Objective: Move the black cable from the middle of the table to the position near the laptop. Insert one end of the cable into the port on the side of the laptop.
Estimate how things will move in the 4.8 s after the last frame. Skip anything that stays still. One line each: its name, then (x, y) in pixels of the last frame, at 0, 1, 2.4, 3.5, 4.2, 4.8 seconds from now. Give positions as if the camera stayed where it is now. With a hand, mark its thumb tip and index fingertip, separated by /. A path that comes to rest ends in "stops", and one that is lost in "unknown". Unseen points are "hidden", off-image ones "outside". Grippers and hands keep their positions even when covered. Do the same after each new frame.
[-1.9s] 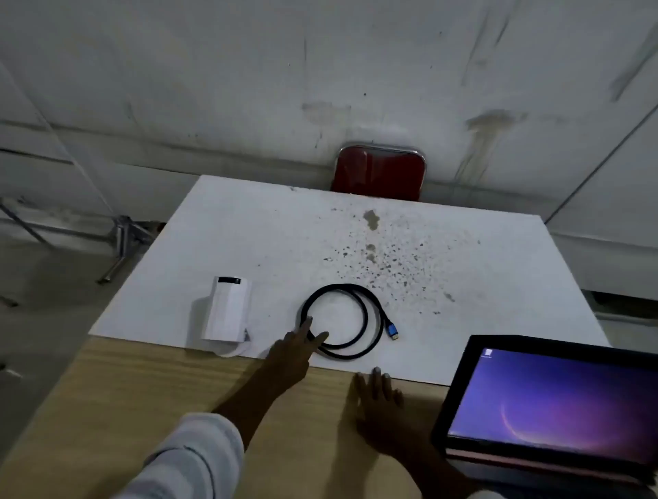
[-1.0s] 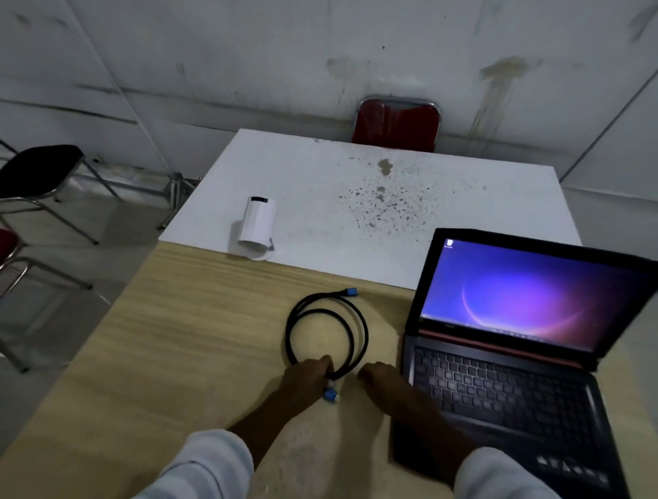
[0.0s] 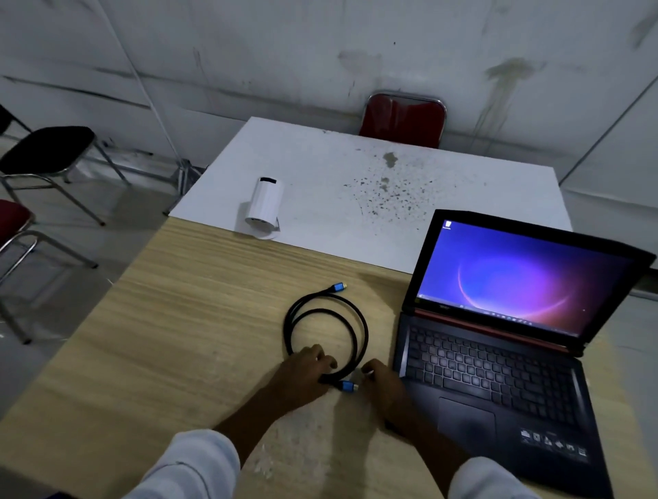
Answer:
black cable with blue connectors: (326, 336) (312, 319) (303, 318) (305, 314) stops
left hand: (330, 381)/(333, 359) (276, 302)/(287, 306) (370, 342)/(378, 336) (373, 340)/(385, 335) (380, 337)/(389, 331) (379, 340)/(388, 333)
right hand: (365, 374)/(361, 372) (365, 335)/(364, 314) (396, 372)/(417, 319) stops

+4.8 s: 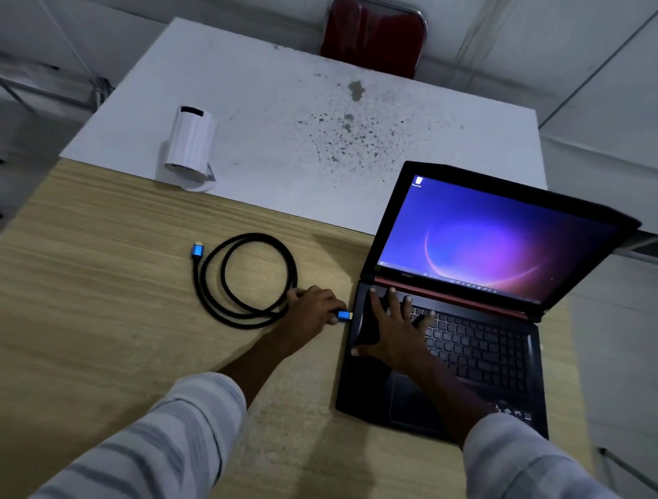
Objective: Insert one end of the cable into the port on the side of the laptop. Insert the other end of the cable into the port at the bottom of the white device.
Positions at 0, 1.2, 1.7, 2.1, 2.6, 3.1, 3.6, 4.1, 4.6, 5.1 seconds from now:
black cable with blue connectors: (247, 282) (253, 275) (258, 274) (256, 274) (256, 272) (254, 273) (251, 273) (233, 270) (223, 239) (219, 227)
left hand: (334, 315)/(345, 306) (338, 313)/(349, 306) (349, 313)/(354, 305) (339, 317)/(342, 309) (336, 319)/(343, 311) (338, 317)/(346, 309) (291, 294)/(293, 278) (205, 260)/(195, 251) (177, 194)/(180, 188) (211, 149)/(185, 106)
right hand: (351, 350)/(374, 288) (351, 350)/(375, 288) (357, 350)/(373, 291) (351, 349)/(374, 289) (351, 348)/(375, 289) (351, 349)/(375, 289) (351, 327)/(372, 290) (232, 234)/(240, 214) (193, 198)/(195, 206) (186, 194)/(186, 200)

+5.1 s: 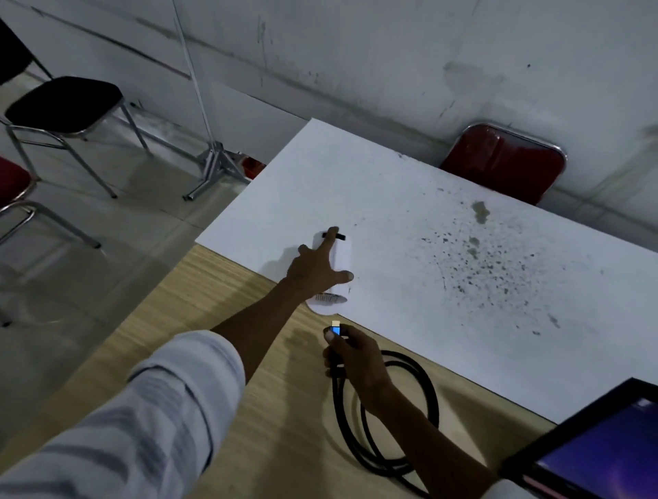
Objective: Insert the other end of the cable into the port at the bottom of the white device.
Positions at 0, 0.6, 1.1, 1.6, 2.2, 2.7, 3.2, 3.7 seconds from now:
black cable with blue connectors: (385, 412) (398, 420) (399, 418) (398, 415) (377, 390) stops
white cylindrical projector: (331, 269) (329, 299) (328, 301) (329, 301) (351, 298) (358, 274) (341, 262) (337, 264)
left hand: (354, 277)/(335, 226) (355, 293)/(327, 257) (356, 295)/(327, 264) (358, 299)/(328, 261) (370, 318)/(370, 262) (372, 290)/(376, 235) (356, 279)/(353, 222) (340, 290)/(323, 238)
right hand: (328, 332)/(323, 334) (338, 341)/(340, 343) (334, 335)/(335, 335) (334, 329)/(330, 333) (345, 319)/(369, 312) (348, 291)/(368, 283) (331, 281)/(357, 272) (335, 297)/(362, 285)

